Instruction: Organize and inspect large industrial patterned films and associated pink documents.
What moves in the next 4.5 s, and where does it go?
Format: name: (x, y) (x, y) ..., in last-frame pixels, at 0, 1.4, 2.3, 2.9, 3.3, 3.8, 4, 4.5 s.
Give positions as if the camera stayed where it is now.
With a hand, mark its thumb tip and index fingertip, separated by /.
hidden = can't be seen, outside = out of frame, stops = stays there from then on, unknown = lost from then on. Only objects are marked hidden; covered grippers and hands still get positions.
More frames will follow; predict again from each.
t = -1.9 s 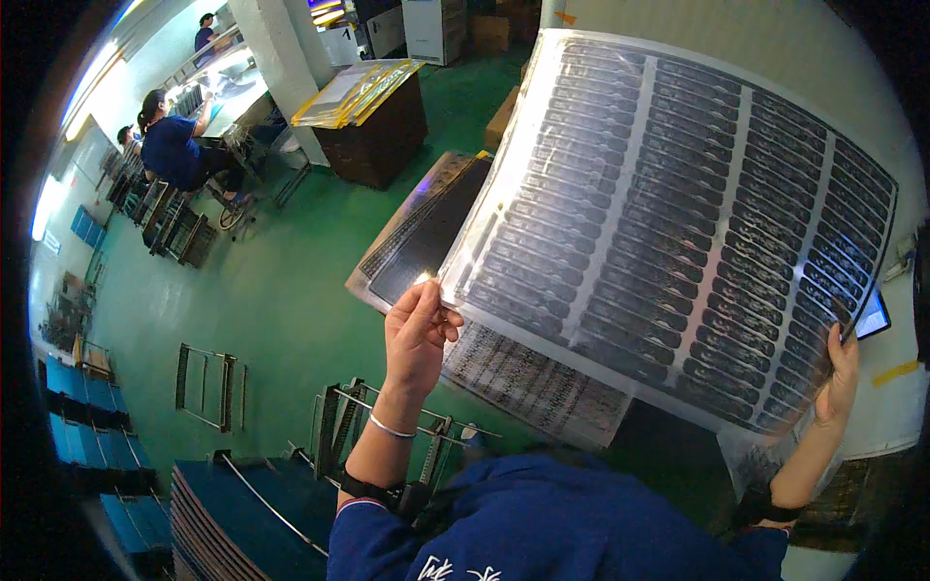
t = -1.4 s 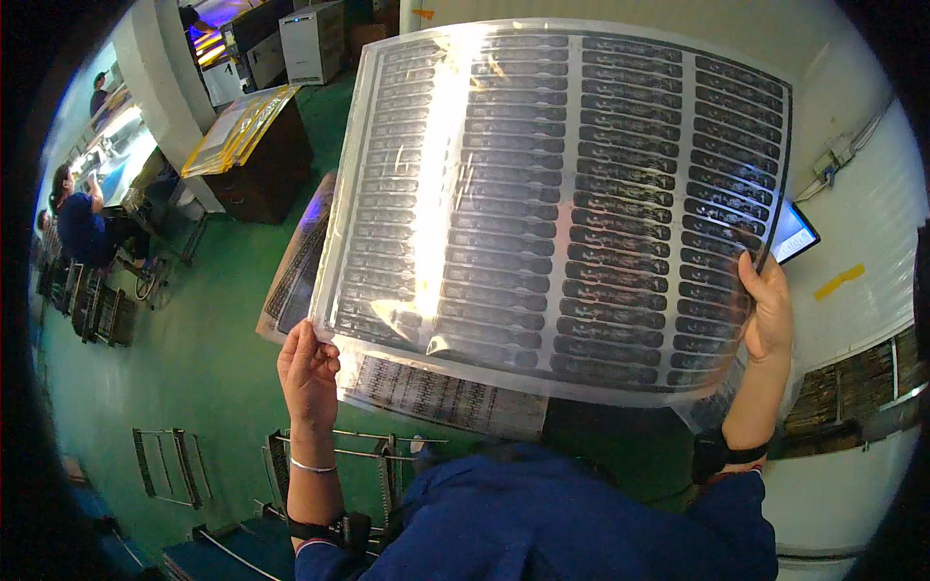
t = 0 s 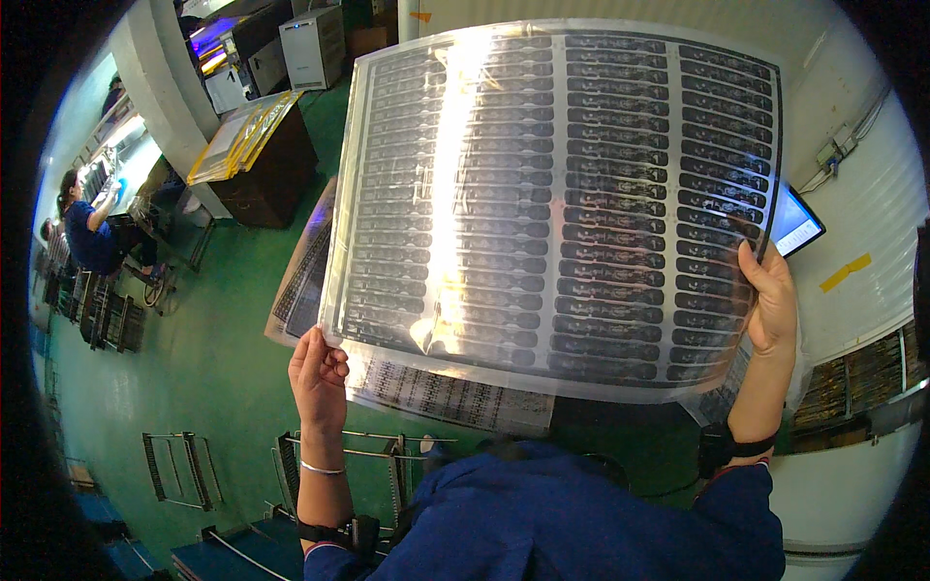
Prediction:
film with four columns of oblong patterns: (557, 208) (351, 310) hidden hidden hidden hidden hidden (364, 355)
left hand: (312, 333)/(323, 325) (255, 403)/(254, 389) unknown
right hand: (746, 243)/(735, 216) (578, 309)/(589, 281) (591, 299)/(601, 275) (598, 293)/(602, 291) (623, 286)/(625, 285) (602, 293)/(606, 275) (591, 295)/(601, 275) (614, 291)/(614, 290)

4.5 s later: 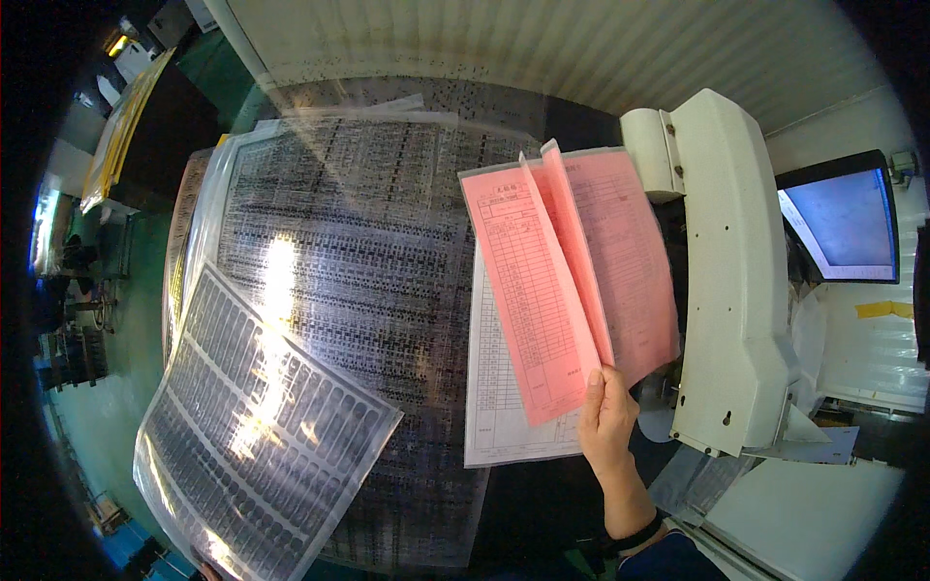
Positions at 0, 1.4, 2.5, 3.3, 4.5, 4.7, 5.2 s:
film with four columns of oblong patterns: (254, 431) hidden (218, 445) (223, 322) (172, 385) stops
pink documents in plastic sleeves: (570, 279) (576, 268) (560, 318) (565, 327) stops
right hand: (594, 377)/(595, 370) (546, 393)/(564, 352) (506, 451)/(523, 403) outside/(508, 577) (462, 506)/(457, 469) (472, 495)/(468, 459) (452, 531)/(441, 495)

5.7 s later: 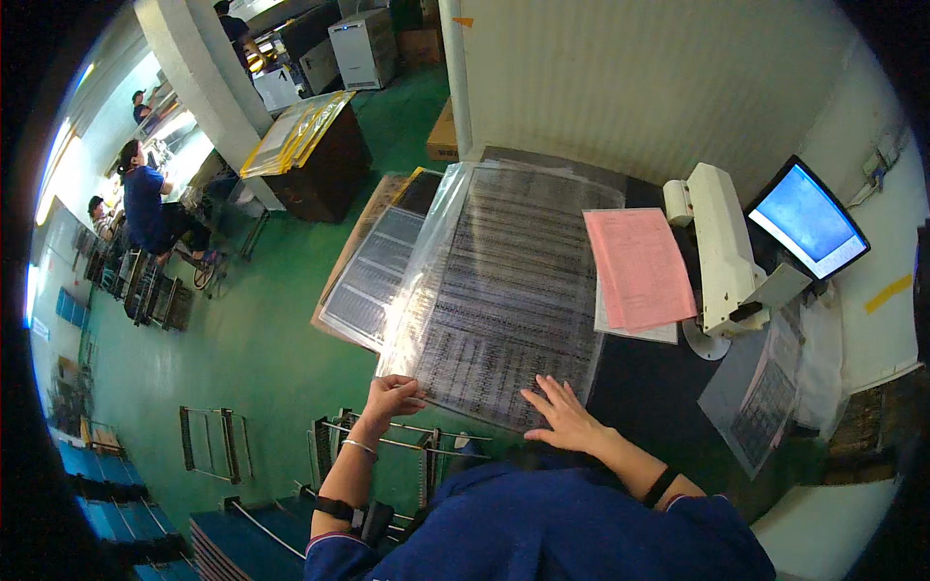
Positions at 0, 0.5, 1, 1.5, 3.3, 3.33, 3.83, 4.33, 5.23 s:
transparent film with dense black rows: (516, 290) (516, 290) (516, 290) (516, 290) (505, 285) (506, 283) (564, 251) (568, 255) (619, 239)
left hand: (415, 381)/(415, 384) (430, 365)/(404, 339) (460, 336)/(427, 318) (452, 334)/(428, 322) (447, 356)/(402, 335) (443, 355)/(397, 334) (405, 334)/(399, 337) (405, 367)/(401, 370) (485, 363)/(447, 340)
right hand: (531, 434)/(529, 388) (544, 377)/(546, 328) (547, 387)/(544, 349) (552, 385)/(552, 347) (584, 331)/(580, 316) (586, 330)/(582, 315) (624, 314)/(621, 300) (622, 318)/(624, 298) (668, 319)/(669, 294)

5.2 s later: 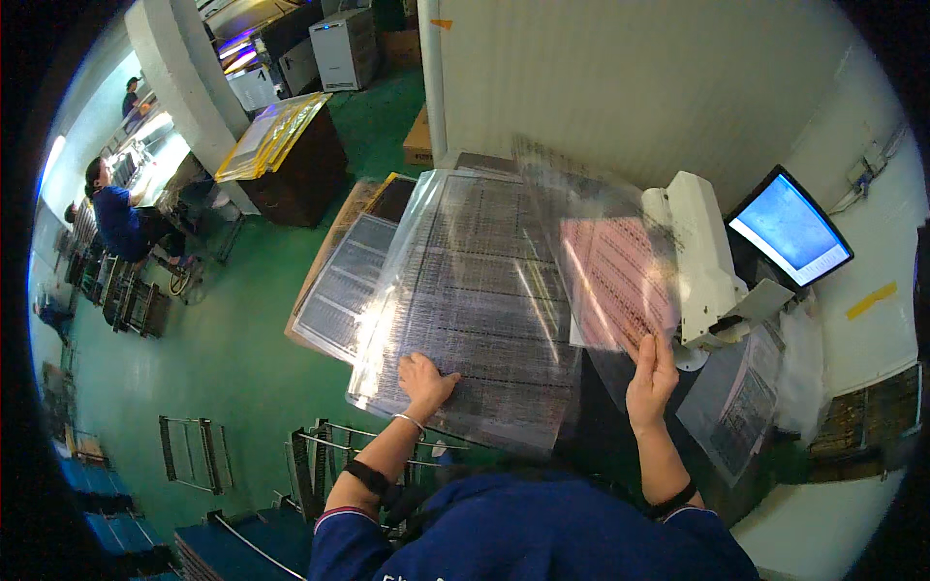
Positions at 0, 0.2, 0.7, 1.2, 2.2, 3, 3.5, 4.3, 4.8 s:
transparent film with dense black rows: (599, 261) (591, 272) (502, 304) (497, 310) (470, 309) (337, 255) (372, 281) (354, 271) (354, 271)
left hand: (460, 379)/(421, 355) (469, 386)/(426, 356) (431, 366)/(439, 364) (412, 359)/(438, 363) (384, 366)/(380, 354) (294, 324)/(292, 318) (368, 344)/(369, 345) (409, 405)/(372, 366) (398, 350)/(397, 348)
right hand: (647, 343)/(649, 318) (630, 349)/(633, 325) (515, 412)/(493, 388) (520, 413)/(504, 383) (534, 417)/(533, 382) (554, 397)/(560, 375) (545, 397)/(555, 371) (551, 400)/(562, 378) (491, 437)/(489, 405)

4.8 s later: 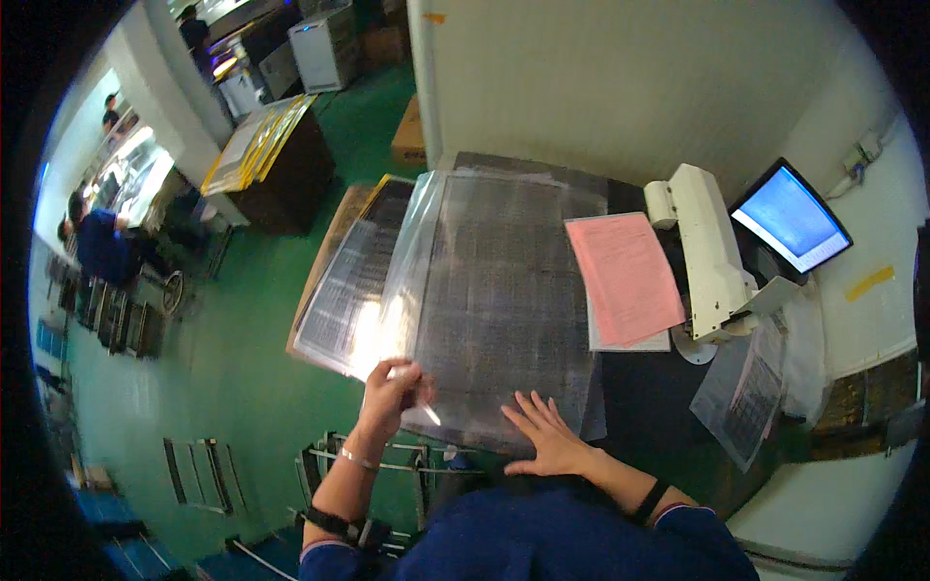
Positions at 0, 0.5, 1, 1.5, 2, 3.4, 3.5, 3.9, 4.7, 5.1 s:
transparent film with fine grid pattern: (506, 298) (506, 298) (506, 298) (498, 296) (462, 319) (374, 287) (371, 287) (350, 287) stops
left hand: (415, 367)/(412, 363) (446, 397)/(402, 371) (398, 379)/(402, 377) (464, 412)/(458, 398) (395, 406)/(393, 397) (370, 362)/(369, 367) (371, 368)/(370, 372) (424, 398)/(400, 373) (378, 373)/(370, 379) (373, 344)/(392, 348)
right hand: (516, 446)/(512, 414) (610, 356)/(604, 340) (593, 371)/(591, 348) (484, 447)/(476, 421) (559, 396)/(556, 380) (562, 427)/(560, 412) (560, 428)/(557, 412) (537, 432)/(549, 387) (540, 433)/(542, 389) (530, 441)/(542, 383)

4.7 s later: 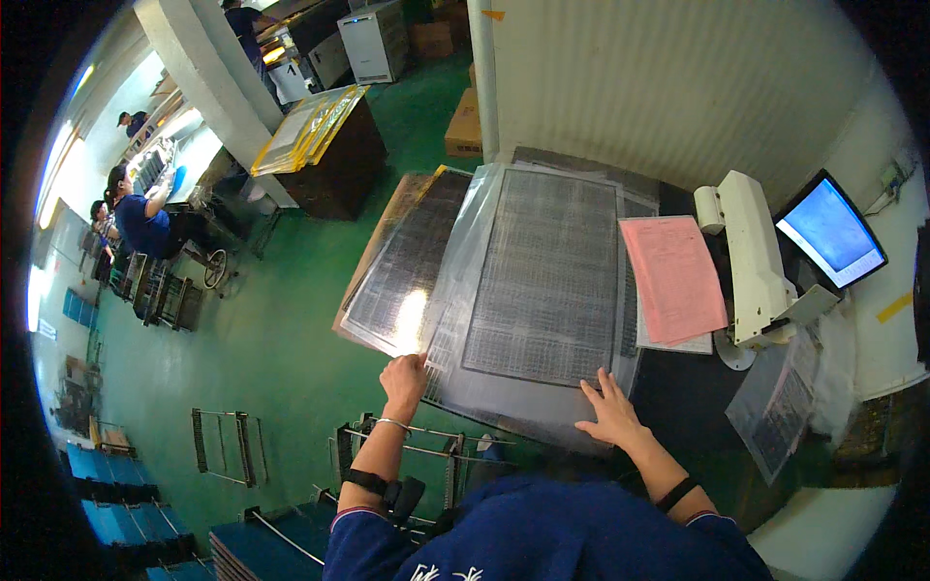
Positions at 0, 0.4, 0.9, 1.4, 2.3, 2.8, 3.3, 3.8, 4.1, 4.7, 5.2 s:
black-bordered film in clear sleeve: (542, 279) (542, 278) (552, 256) (653, 165) (614, 154) (614, 152) (614, 157) (614, 155) (607, 159) (566, 172) (523, 310)
left hand: (424, 357)/(415, 362) (424, 326)/(442, 331) (454, 278)/(503, 263) (485, 275)/(511, 275) (443, 327)/(417, 275) (477, 353)/(441, 285) (482, 359)/(444, 282) (484, 361)/(447, 283) (479, 360)/(444, 286) (547, 333)/(528, 285) (491, 369)/(484, 359)
right hand: (578, 426)/(585, 382) (568, 433)/(585, 375) (646, 318)/(642, 295) (831, 271)/(821, 252) (871, 250)/(858, 225) (871, 255)/(862, 228) (873, 260)/(864, 230) (874, 262)/(865, 232) (864, 252)/(856, 226) (725, 313)/(714, 301) (605, 426)/(608, 426)

